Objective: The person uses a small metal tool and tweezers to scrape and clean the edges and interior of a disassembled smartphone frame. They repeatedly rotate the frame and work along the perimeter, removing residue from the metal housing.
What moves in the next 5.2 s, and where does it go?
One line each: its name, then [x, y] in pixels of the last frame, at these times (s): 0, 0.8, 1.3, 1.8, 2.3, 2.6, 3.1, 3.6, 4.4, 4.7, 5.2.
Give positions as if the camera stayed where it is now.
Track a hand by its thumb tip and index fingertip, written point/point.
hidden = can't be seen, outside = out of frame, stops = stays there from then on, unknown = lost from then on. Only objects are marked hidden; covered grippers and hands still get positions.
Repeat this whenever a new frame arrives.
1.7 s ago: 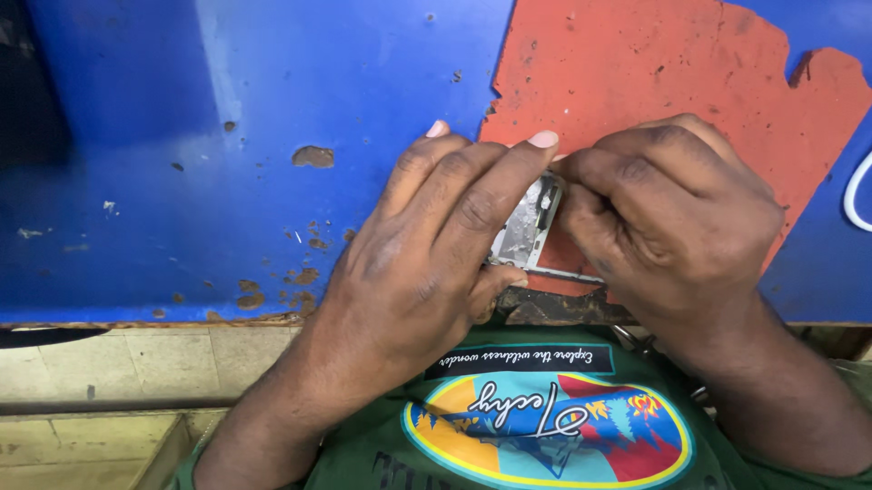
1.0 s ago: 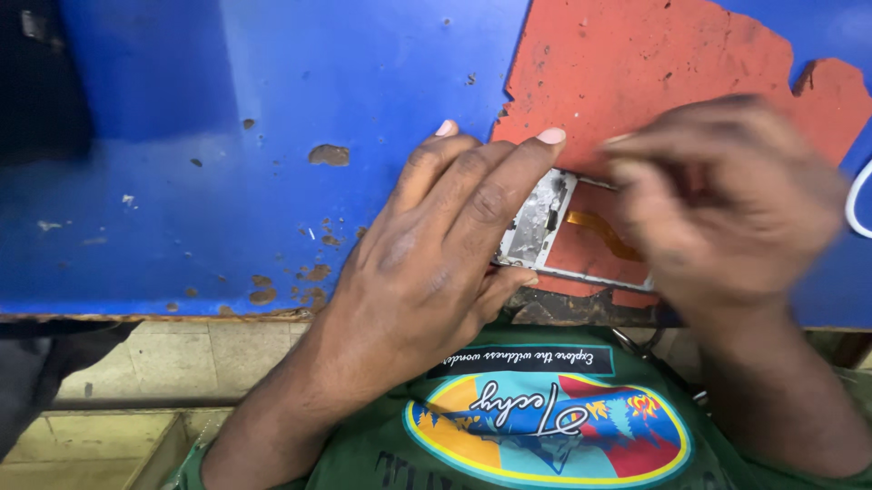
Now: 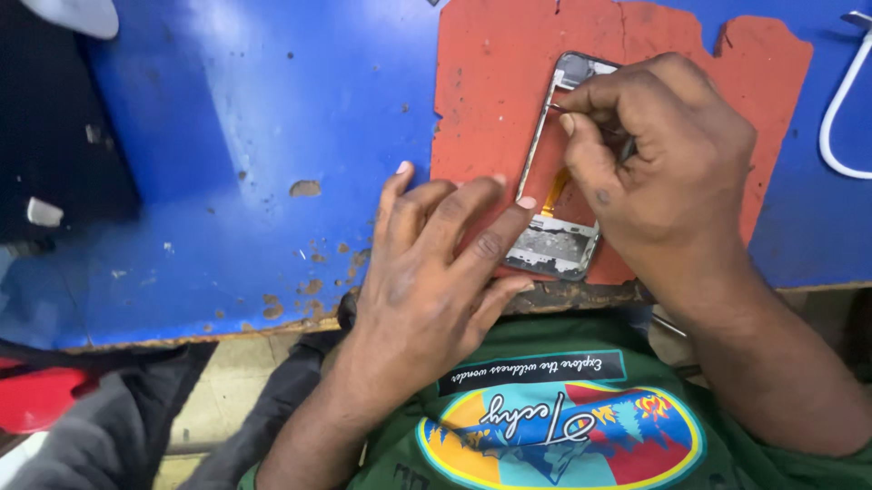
left hand: [522, 286]/[523, 203] [527, 272]/[526, 199] [524, 268]/[527, 196] [523, 268]/[523, 196] [523, 270]/[526, 196] [523, 267]/[525, 193] [520, 272]/[525, 198] [522, 271]/[528, 196] [523, 272]/[527, 199] [527, 269]/[528, 198] [529, 267]/[531, 194]
right hand: [587, 119]/[580, 107] [586, 62]/[586, 56] [583, 67]/[584, 58] [579, 62]/[579, 52] [586, 59]/[586, 52] [582, 60]/[584, 54] [580, 67]/[583, 58] [580, 64]/[584, 55] [570, 77]/[581, 70] stops

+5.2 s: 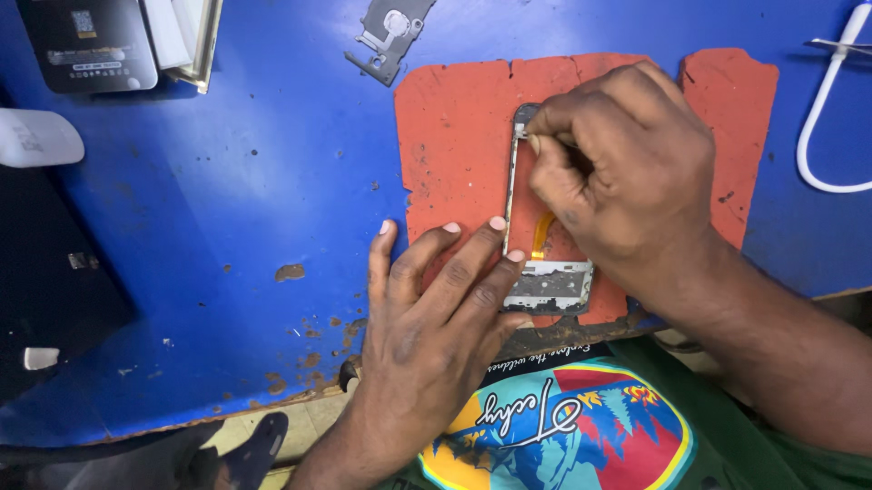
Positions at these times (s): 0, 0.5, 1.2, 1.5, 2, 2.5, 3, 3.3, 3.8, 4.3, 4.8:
smartphone frame with orange flex cable: [553, 210] [553, 210] [552, 240] [539, 235] [512, 298] [489, 288] [500, 276] [503, 272] stops
small flat metal blade: hidden hidden [832, 209] [732, 280] [707, 324] hidden hidden hidden hidden hidden hidden
metal tweezers: [842, 48] [842, 48] [842, 48] [842, 48] outside [675, 243] [651, 281] [672, 284] [674, 299] [671, 297] [690, 290]
left hand: [520, 324]/[514, 256] [523, 323]/[517, 254] [495, 335]/[485, 278] [567, 316]/[519, 229] [486, 341]/[463, 267] [480, 351]/[451, 274] [493, 345]/[469, 264] stops
right hand: [541, 139]/[552, 141] [541, 144]/[549, 138] [783, 172]/[806, 133] [708, 265]/[706, 249] outside [566, 264]/[581, 261] [536, 260]/[542, 257] [544, 251]/[551, 256] [545, 255]/[552, 264] [552, 258]/[562, 268] [562, 242]/[576, 254]

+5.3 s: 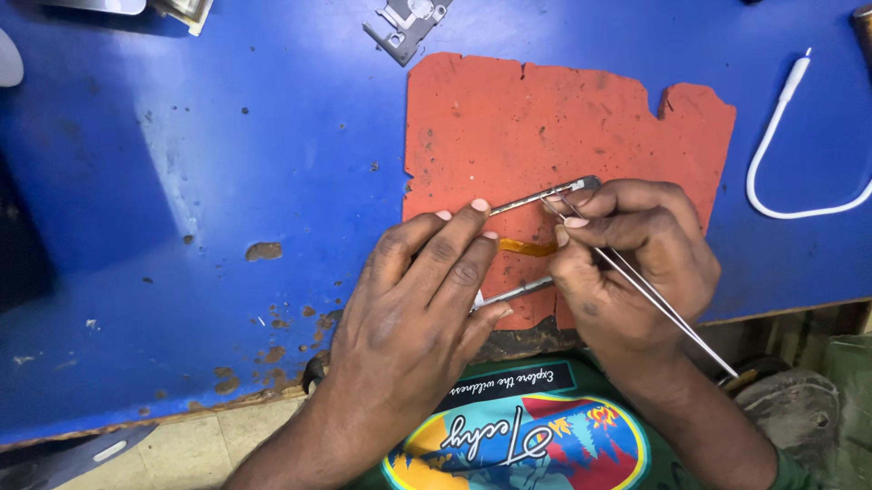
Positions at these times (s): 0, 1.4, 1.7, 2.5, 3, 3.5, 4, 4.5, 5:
smartphone frame with orange flex cable: [519, 246] [524, 246] [523, 245] [521, 245] [520, 244] [521, 248] [536, 242] stops
metal tweezers: [644, 289] [656, 283] [660, 280] [668, 277] [655, 279] [715, 258] [668, 267] [682, 265] [673, 265]
left hand: [501, 315]/[489, 233] [500, 313]/[491, 237] [501, 313]/[490, 236] [497, 312]/[488, 240] [499, 313]/[487, 237] [499, 315]/[490, 235] [529, 298]/[527, 225] [535, 297]/[529, 221] [533, 293]/[526, 217]
right hand: [563, 223]/[583, 227] [575, 217]/[599, 222] [573, 218]/[598, 226] [582, 208]/[603, 222] [573, 216]/[596, 224] [604, 223]/[634, 218] [572, 213]/[601, 216] [585, 207]/[604, 210] [578, 210]/[599, 210]

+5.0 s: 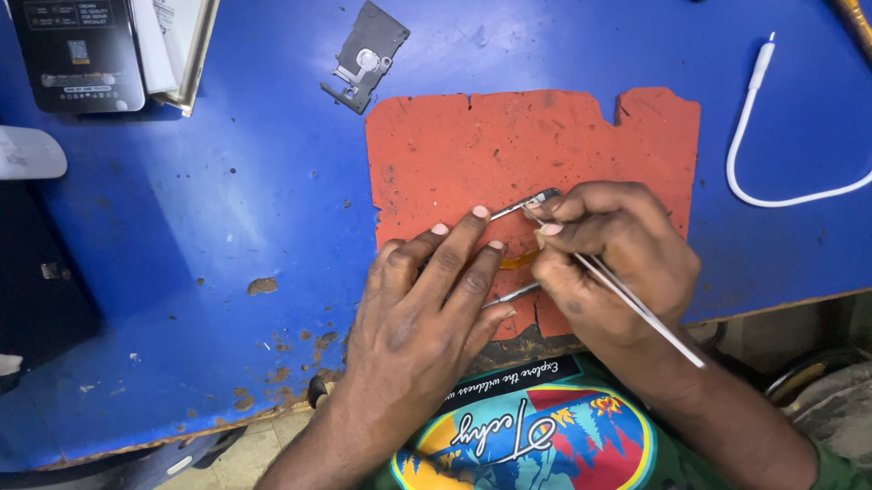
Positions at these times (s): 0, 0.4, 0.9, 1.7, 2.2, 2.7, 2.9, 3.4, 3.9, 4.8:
metal tweezers: [617, 286] [622, 290] [621, 284] [645, 284] [655, 281] [664, 276] [658, 286] [662, 287] [656, 295] [642, 299]
right hand: [545, 231]/[559, 232] [550, 226]/[566, 233] [545, 230]/[563, 237] [560, 227]/[579, 233] [570, 216]/[588, 222] [578, 211]/[603, 221] [572, 213]/[596, 224] [583, 218]/[610, 233] [586, 232]/[610, 237] [573, 223]/[593, 230]

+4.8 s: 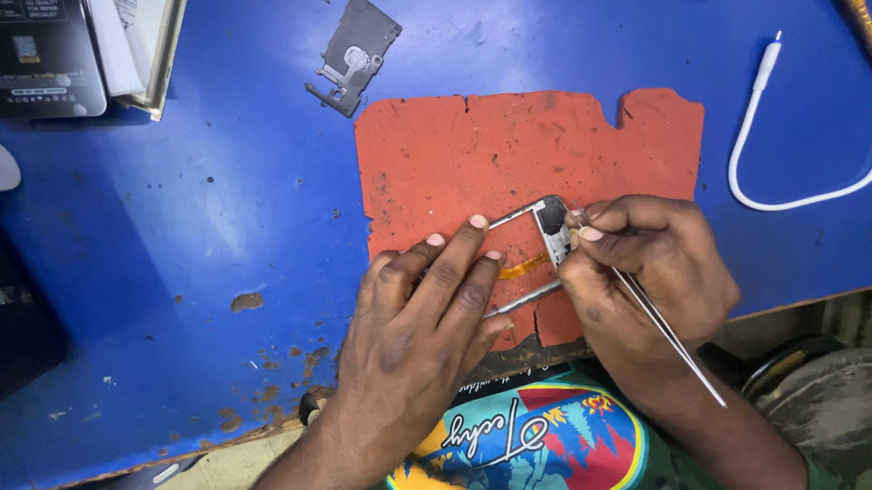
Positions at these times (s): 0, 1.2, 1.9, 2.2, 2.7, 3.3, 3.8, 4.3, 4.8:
smartphone frame with orange flex cable: [501, 271] [475, 295] [477, 315] [472, 309] [480, 303] [479, 302] [483, 299] stops
metal tweezers: [646, 305] [747, 311] [685, 337] [588, 343] [550, 332] [561, 336] [576, 330] [578, 329] [588, 328]
left hand: [510, 331]/[488, 256] [450, 367]/[389, 286] [437, 390]/[403, 310] [436, 388]/[412, 321] [439, 380]/[415, 312] [442, 382]/[417, 313] stops
right hand: [573, 226]/[595, 234] [653, 272]/[676, 258] [591, 301]/[619, 275] [490, 301]/[516, 290] [463, 296]/[487, 294] [475, 286]/[500, 279] [489, 287]/[516, 281] [491, 283]/[513, 280] [497, 278]/[528, 281]

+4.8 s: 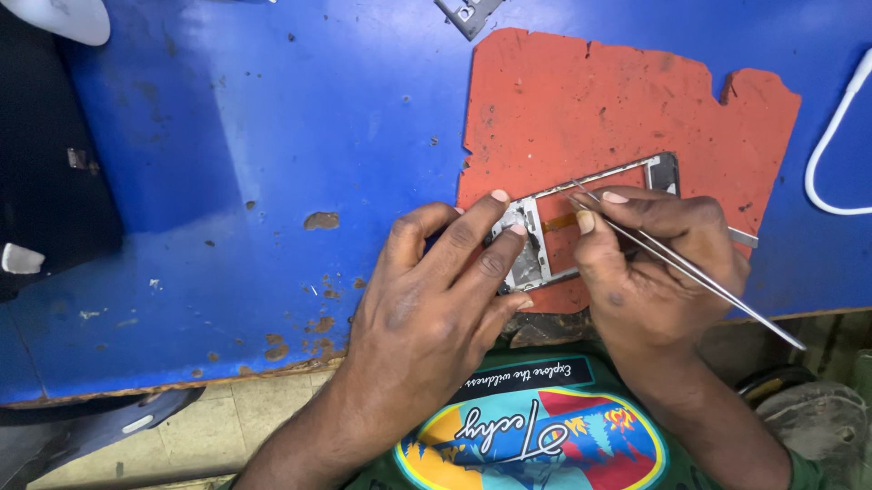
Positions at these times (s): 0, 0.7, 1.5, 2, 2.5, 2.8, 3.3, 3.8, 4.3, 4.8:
metal tweezers: [685, 268] [681, 271] [680, 272] [690, 270] [686, 268] [706, 264] [703, 265] [722, 258] outside outside
left hand: [518, 307]/[517, 233] [521, 305]/[517, 230] [519, 308]/[516, 230] [522, 308]/[518, 229] [519, 305]/[516, 230] [522, 304]/[518, 230] [522, 306]/[516, 229] [523, 302]/[516, 229] [508, 301]/[510, 228] [422, 235]/[450, 227]
right hand: [586, 215]/[625, 218] [581, 219]/[617, 218] [578, 221]/[617, 212] [590, 214]/[626, 216] [587, 216]/[620, 214] [603, 207]/[641, 209] [598, 213]/[634, 212] [622, 198]/[664, 200] outside [817, 176]/outside

